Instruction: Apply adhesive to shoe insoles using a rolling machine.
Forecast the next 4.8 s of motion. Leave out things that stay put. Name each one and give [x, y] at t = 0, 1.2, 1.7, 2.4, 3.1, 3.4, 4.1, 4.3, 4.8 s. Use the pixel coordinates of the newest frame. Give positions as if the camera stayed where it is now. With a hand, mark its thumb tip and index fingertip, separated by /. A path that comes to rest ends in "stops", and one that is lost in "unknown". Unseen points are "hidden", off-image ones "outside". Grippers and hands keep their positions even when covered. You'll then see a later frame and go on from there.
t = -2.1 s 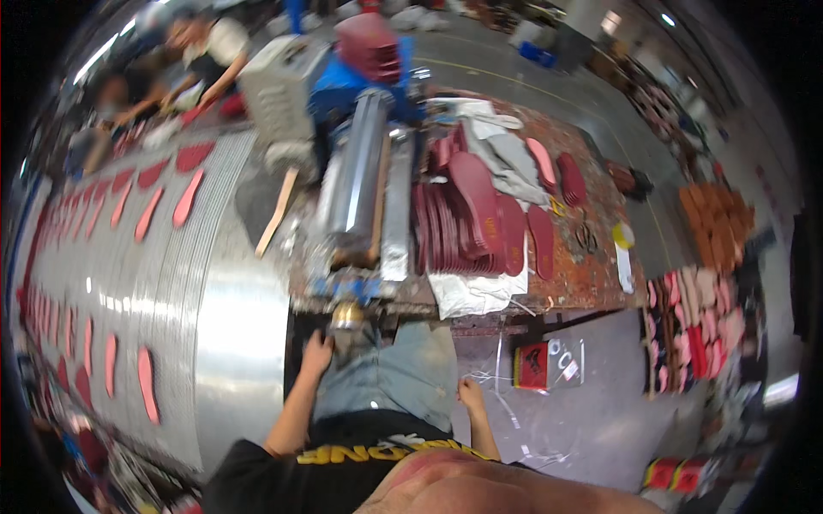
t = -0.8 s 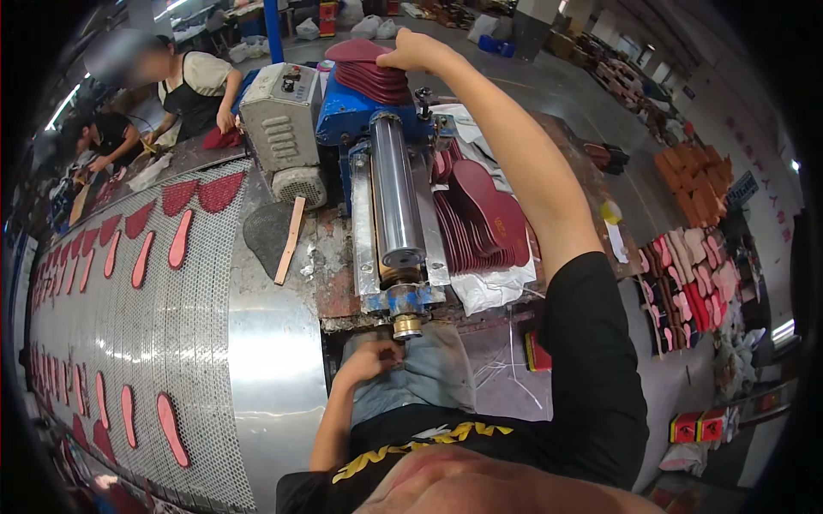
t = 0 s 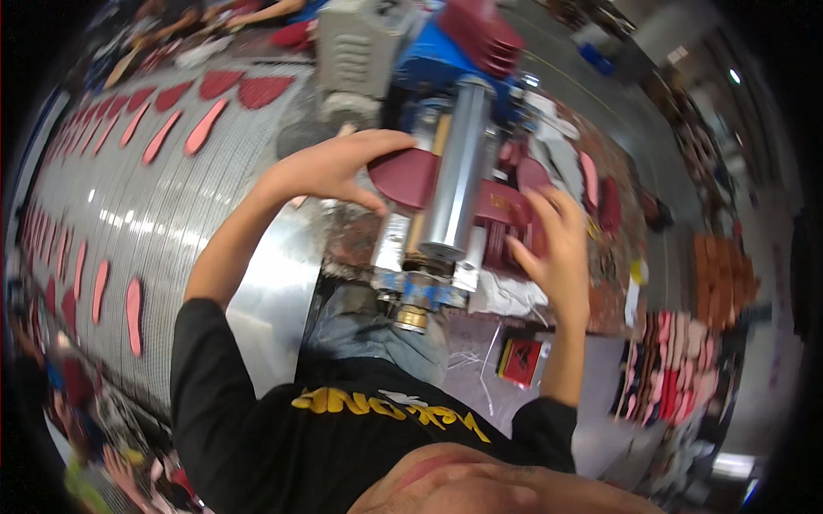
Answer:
maroon insole with pink underside: [444, 188] [226, 168] [214, 125] [236, 127] stops
maroon insole with pink underside: [534, 180] [534, 180] [534, 180] [551, 200] [408, 168] [357, 167] [166, 317] [161, 325] [159, 321]
left hand: [379, 207]/[408, 138] [199, 171]/[212, 174] [235, 142]/[236, 143] [303, 173]/[302, 174] [356, 190]/[383, 132] [316, 215]/[326, 168] [164, 313]/[169, 304] [155, 324]/[159, 316] [159, 323]/[167, 318]
right hand: [519, 243]/[533, 200] [423, 351]/[418, 361] [477, 332]/[473, 317] [548, 240]/[574, 222] [539, 120]/[545, 100] [521, 68]/[520, 65] [520, 66]/[519, 61] [521, 66]/[520, 62] [495, 13]/[516, 10]

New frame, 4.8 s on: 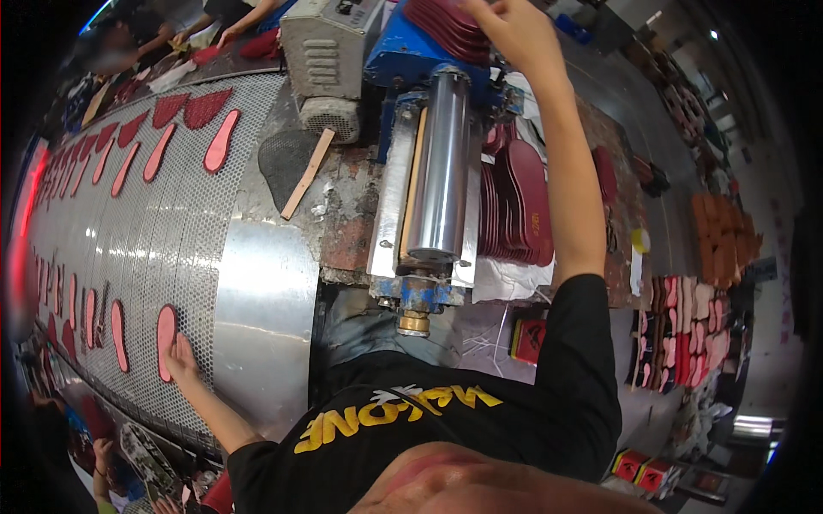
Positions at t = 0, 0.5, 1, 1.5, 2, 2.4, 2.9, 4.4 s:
maroon insole with pink underside: [450, 10] [487, 10] [482, 181] [350, 165] [205, 236] [227, 197] [256, 153] [236, 142]
left hand: [168, 344]/[175, 338] [216, 266]/[219, 267] [343, 201]/[346, 154] [309, 199]/[323, 142] [187, 233]/[205, 240] [198, 205]/[207, 208] [244, 161]/[240, 163] [268, 190]/[268, 189]
right hand: [471, 1]/outside [545, 18]/[539, 10] [555, 194]/[545, 182] [442, 317]/[439, 317] [423, 332]/[434, 342] [438, 330]/[438, 338] [416, 297]/[417, 305] [547, 231]/[567, 218]

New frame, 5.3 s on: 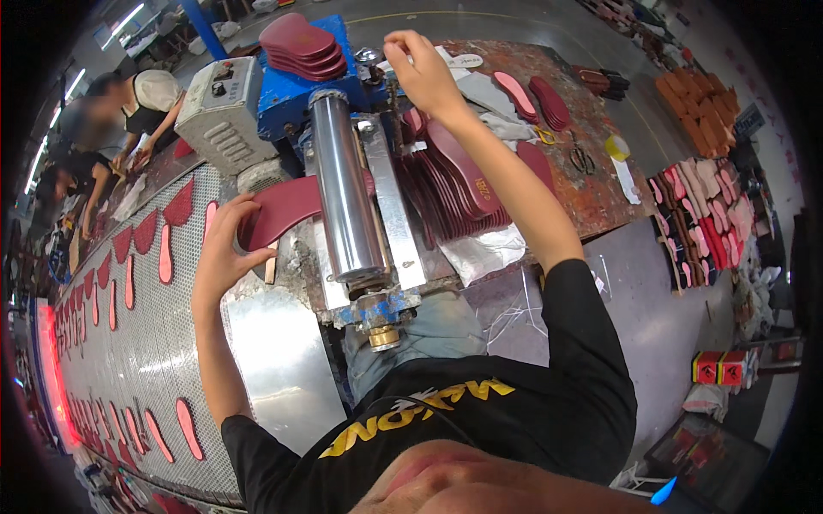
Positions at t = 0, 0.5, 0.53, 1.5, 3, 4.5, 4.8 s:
maroon insole with pink underside: [302, 200] [270, 339] [267, 346] [233, 433] [191, 430] stops
left hand: [276, 252]/[259, 202] [299, 348]/[280, 317] [294, 353]/[276, 325] [239, 429]/[243, 423] [294, 299]/[292, 299] [304, 301]/[303, 294] [303, 298]/[304, 296]
right hand: [392, 48]/[393, 47] [377, 39]/[365, 45] [375, 39]/[363, 43] [382, 35]/[373, 39] [393, 30]/[379, 43] [380, 34]/[373, 34] [381, 34]/[374, 34]

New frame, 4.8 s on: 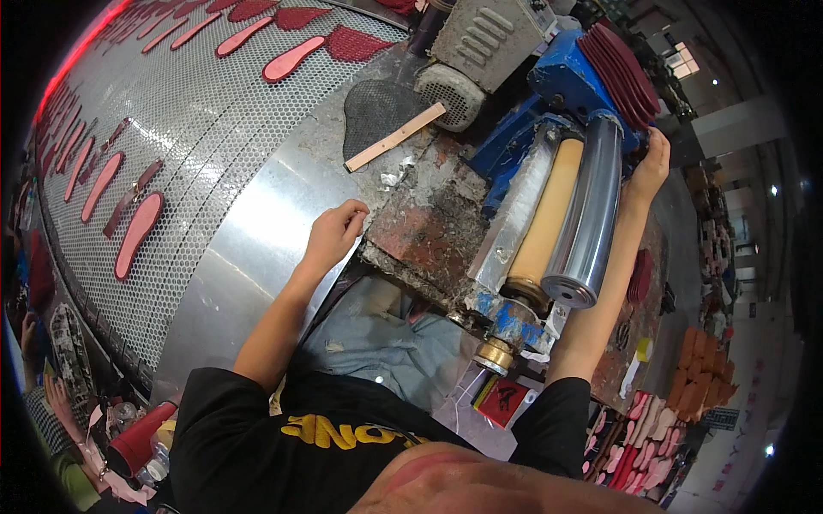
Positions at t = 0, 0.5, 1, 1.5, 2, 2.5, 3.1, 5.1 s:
maroon insole with pink underside: [626, 69] [626, 69] [626, 69] [626, 69] [626, 69] [637, 52] [631, 266] [330, 73]
left hand: [363, 215]/[364, 213] [365, 215]/[359, 218] [364, 219]/[359, 216] [359, 216]/[362, 210] [357, 219]/[359, 213] [365, 217]/[367, 211] [405, 192]/[414, 152] [287, 70]/[289, 76]
right hand: [655, 135]/[648, 126] [656, 134]/[648, 126] [656, 134]/[648, 126] [654, 133]/[646, 125] [673, 127]/[663, 120] [653, 71]/[667, 78] [652, 324]/[671, 290] [430, 382]/[428, 388]

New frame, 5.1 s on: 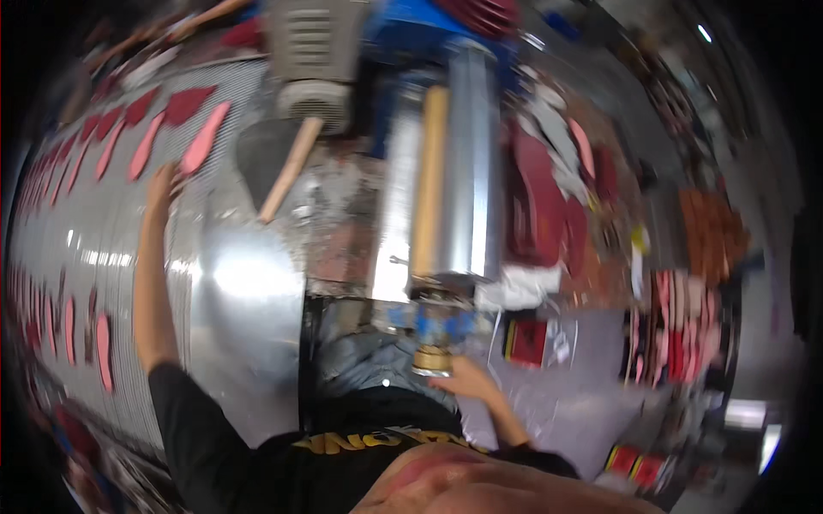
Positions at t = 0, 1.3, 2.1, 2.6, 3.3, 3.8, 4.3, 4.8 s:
maroon insole with pink underside: [206, 137] [166, 148] stops
maroon insole with pink underside: [538, 193] [545, 187] [244, 272] [139, 366] [122, 393] stops
maroon insole with pink underside: outside outside outside outside outside outside [491, 159] [331, 156]
left hand: [166, 163]/[172, 165] [304, 167]/[312, 115] [260, 276]/[265, 231] [139, 350]/[142, 337] [175, 304]/[179, 305] [252, 270]/[253, 270] [346, 200]/[348, 115] [274, 210]/[293, 136]
right hand: [431, 370]/[432, 374] [569, 216]/[566, 182] [529, 19]/[520, 21] [537, 23]/[526, 24] outside [600, 27]/[582, 15] [582, 184]/[570, 165] [531, 22]/[524, 20]

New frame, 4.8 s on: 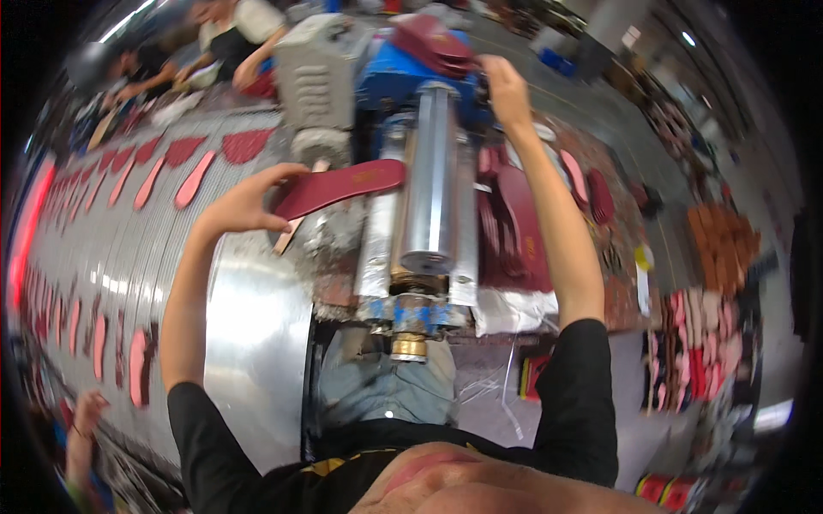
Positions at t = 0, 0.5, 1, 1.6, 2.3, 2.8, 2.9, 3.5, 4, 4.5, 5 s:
maroon insole with pink underside: [337, 186] [202, 261] [225, 204] [227, 178] stops
maroon insole with pink underside: [521, 218] hidden hidden hidden [532, 207] [535, 218] [483, 199] [294, 235] [176, 342] [165, 379] [161, 379]
left hand: [291, 230]/[308, 172] [169, 272]/[188, 279] [202, 210]/[212, 211] [223, 191]/[222, 195] [261, 260]/[255, 266] [343, 204]/[355, 156] [359, 220]/[376, 152] [297, 287]/[306, 244] [171, 344]/[183, 330] [162, 374]/[175, 370] [175, 353]/[182, 360]
right hand: [494, 63]/[492, 63] [498, 63]/[487, 68] [504, 66]/[492, 71] [505, 68]/[502, 66] [530, 225]/[548, 224] [525, 211]/[516, 179] [514, 185]/[508, 159] [503, 64]/[497, 64] [510, 63]/[501, 64] [511, 64]/[500, 64] [494, 42]/[499, 38]

